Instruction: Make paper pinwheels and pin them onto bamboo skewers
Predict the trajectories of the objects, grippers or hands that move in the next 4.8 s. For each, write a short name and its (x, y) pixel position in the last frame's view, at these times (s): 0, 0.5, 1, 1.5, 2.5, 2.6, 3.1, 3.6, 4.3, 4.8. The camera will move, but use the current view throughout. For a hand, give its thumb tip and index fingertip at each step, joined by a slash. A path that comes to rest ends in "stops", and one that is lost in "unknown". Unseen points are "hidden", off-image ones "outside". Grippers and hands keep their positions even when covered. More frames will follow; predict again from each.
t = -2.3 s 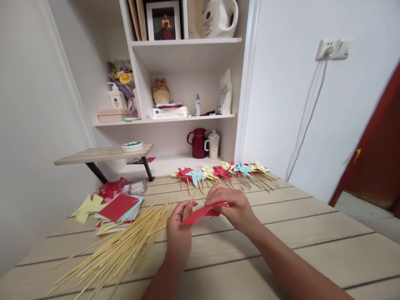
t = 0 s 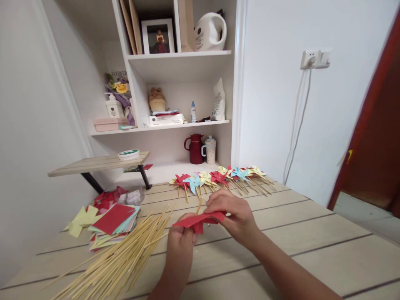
left hand: (197, 218)/(199, 229) (197, 217)/(194, 235) (191, 218)/(197, 222) (191, 221)/(199, 220) (192, 224)/(203, 228) (193, 224)/(203, 231) (193, 225)/(203, 229) (195, 215)/(196, 216) (199, 225)/(203, 227) (196, 223)/(202, 232)

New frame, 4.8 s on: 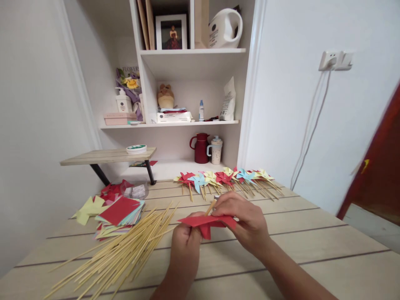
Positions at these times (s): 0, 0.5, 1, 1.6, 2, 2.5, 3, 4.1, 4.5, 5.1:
left hand: (202, 221)/(208, 231) (202, 221)/(210, 227) (206, 221)/(211, 228) (205, 220)/(208, 234) (203, 211)/(199, 213) (193, 205)/(197, 213) (206, 216)/(209, 223) (208, 218)/(202, 238) (206, 223)/(208, 235) (202, 222)/(204, 241)

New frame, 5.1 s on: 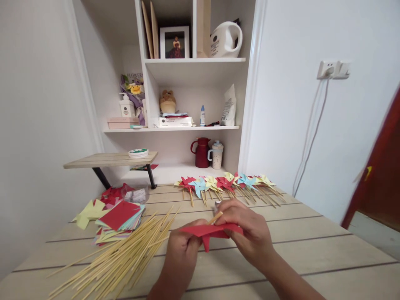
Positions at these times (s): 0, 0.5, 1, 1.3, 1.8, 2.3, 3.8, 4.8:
red paper pinwheel on a bamboo skewer: (208, 231) (211, 232) (208, 230) (208, 232) (211, 236) (211, 235) (190, 204) (186, 193)
left hand: (203, 228)/(204, 248) (202, 231)/(209, 247) (202, 230)/(214, 233) (201, 231)/(209, 238) (201, 232)/(208, 236) (200, 230)/(206, 224) (192, 211)/(193, 222) (197, 215)/(194, 209)
right hand: (224, 221)/(217, 226) (224, 226)/(218, 228) (226, 224)/(217, 216) (225, 227)/(217, 222) (226, 227)/(218, 225) (223, 222)/(217, 216) (216, 202)/(213, 193) (192, 230)/(196, 238)

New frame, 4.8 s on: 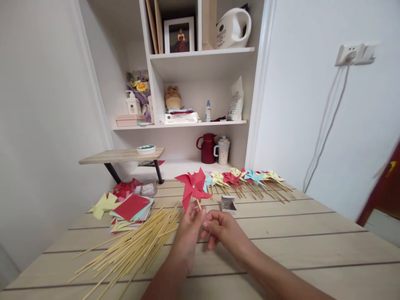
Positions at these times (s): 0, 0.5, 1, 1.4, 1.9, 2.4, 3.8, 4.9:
red paper pinwheel on a bamboo skewer: (193, 187) (193, 187) (190, 186) (180, 185) (188, 186) (189, 184) (251, 163) (223, 165)
left hand: (205, 208)/(201, 202) (202, 207)/(205, 212) (203, 209)/(204, 213) (194, 205)/(195, 208) (200, 208)/(201, 211) (201, 206)/(206, 216) (202, 210)/(204, 224) (206, 218)/(207, 232)
right hand: (200, 221)/(204, 229) (200, 220)/(204, 227) (202, 215)/(203, 227) (203, 213)/(199, 226) (200, 222)/(204, 233) (201, 220)/(205, 232) (261, 189)/(257, 193) (226, 188)/(226, 194)

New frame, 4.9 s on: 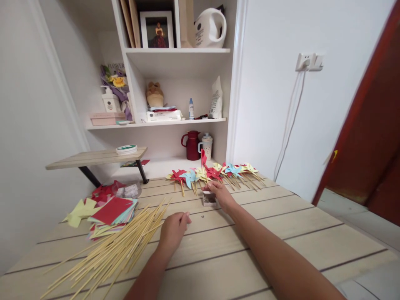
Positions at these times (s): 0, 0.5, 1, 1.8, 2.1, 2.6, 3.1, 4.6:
red paper pinwheel on a bamboo skewer: (204, 162) (194, 167) (211, 168) (213, 165) (206, 170) (201, 173) (198, 175) (196, 176)
right hand: (207, 183)/(207, 189) (201, 190)/(202, 196) (220, 187)/(217, 190) (224, 184)/(222, 187) (213, 187)/(214, 185) (213, 190)/(214, 198) (211, 189)/(212, 198) (219, 183)/(217, 185)

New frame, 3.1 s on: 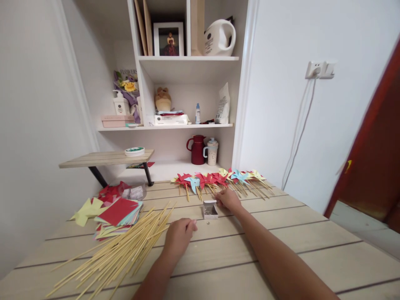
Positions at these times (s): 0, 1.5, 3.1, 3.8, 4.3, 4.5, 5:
left hand: (194, 221)/(196, 233) (194, 224)/(198, 235) (122, 220)/(122, 219) (119, 228)/(125, 216) unknown
right hand: (216, 195)/(218, 204) (225, 188)/(223, 191) (223, 183)/(220, 187) (217, 188)/(215, 193) stops

